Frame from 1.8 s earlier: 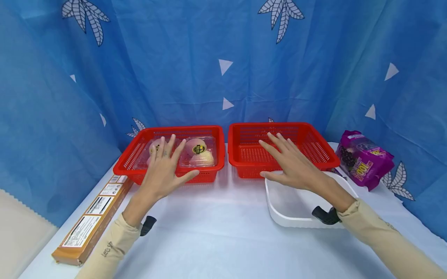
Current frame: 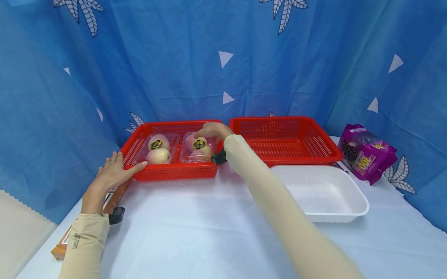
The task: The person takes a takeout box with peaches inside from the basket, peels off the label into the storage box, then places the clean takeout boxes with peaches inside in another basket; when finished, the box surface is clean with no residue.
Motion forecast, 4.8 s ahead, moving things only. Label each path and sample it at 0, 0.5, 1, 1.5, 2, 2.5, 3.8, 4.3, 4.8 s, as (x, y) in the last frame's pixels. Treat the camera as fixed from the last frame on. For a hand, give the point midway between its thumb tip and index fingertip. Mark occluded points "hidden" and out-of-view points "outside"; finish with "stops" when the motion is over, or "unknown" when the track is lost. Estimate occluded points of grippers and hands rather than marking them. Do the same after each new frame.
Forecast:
clear plastic box of peaches: (199, 148) (198, 148) (192, 148) (192, 148) (194, 148) (196, 146) (201, 131) (207, 134) (220, 155)
black and yellow label sticker: (199, 143) (198, 144) (193, 144) (192, 144) (190, 145) (190, 146) (196, 127) (206, 132) (222, 155)
right hand: (197, 133) (196, 136) (194, 134) (194, 138) (196, 139) (200, 138) (206, 123) (218, 120) (228, 136)

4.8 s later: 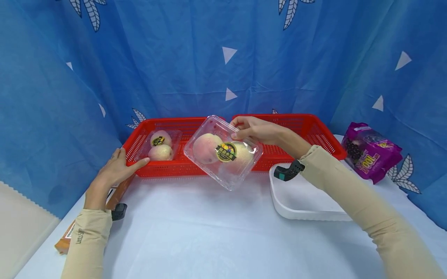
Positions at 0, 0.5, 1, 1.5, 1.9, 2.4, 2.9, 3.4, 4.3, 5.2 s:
clear plastic box of peaches: (223, 153) (229, 184) (230, 196) (230, 195) (230, 194) (229, 194) (229, 194) (229, 194) (229, 194) hidden
black and yellow label sticker: (226, 152) (237, 185) (238, 195) (237, 187) (236, 186) (236, 186) (236, 185) (236, 185) (238, 185) (273, 182)
left hand: (130, 154) (130, 154) (131, 154) (148, 149) (199, 169) (220, 187) stops
right hand: (231, 134) (233, 165) (229, 176) (232, 175) (232, 174) (236, 177) (236, 183) (237, 183) (239, 180) (276, 178)

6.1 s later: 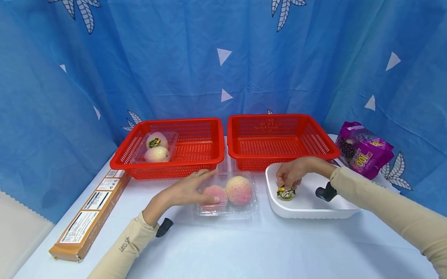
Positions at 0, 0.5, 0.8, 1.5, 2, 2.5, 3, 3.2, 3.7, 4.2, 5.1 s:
right hand: (286, 190) (285, 192) (286, 193) (289, 193) (290, 190) (289, 190) (290, 190) (290, 190) (291, 190) (273, 180) (236, 174)

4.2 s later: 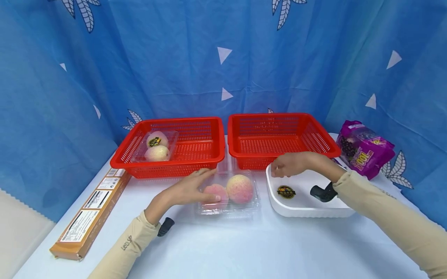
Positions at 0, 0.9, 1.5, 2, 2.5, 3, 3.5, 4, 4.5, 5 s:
clear plastic box of peaches: hidden (227, 193) (228, 193) (228, 197) (230, 203) (232, 209) (235, 198) (252, 182) (272, 149) (286, 127)
right hand: (273, 178) (237, 173) (234, 175) (235, 182) (236, 187) (241, 195) (247, 185) (267, 171) (289, 144) (303, 123)

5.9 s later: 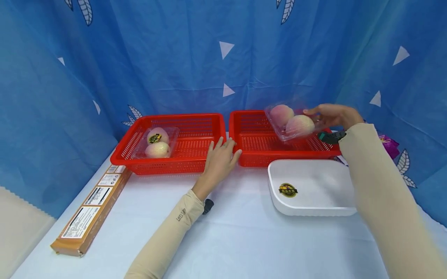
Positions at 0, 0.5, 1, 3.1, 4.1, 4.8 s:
clear plastic box of peaches: (292, 122) (289, 128) (293, 136) (294, 140) stops
right hand: (304, 114) (304, 122) (306, 132) (299, 120) (205, 120) (182, 127)

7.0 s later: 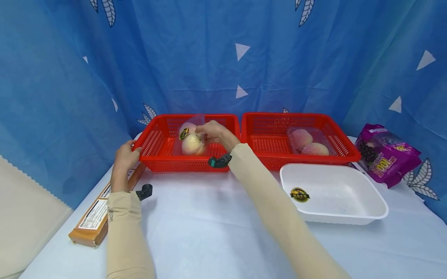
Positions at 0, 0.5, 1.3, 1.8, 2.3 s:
clear plastic box of peaches: (191, 137) (196, 127) (223, 153) (240, 192) (248, 198)
right hand: (196, 132) (208, 120) (239, 140) (249, 169) (249, 173)

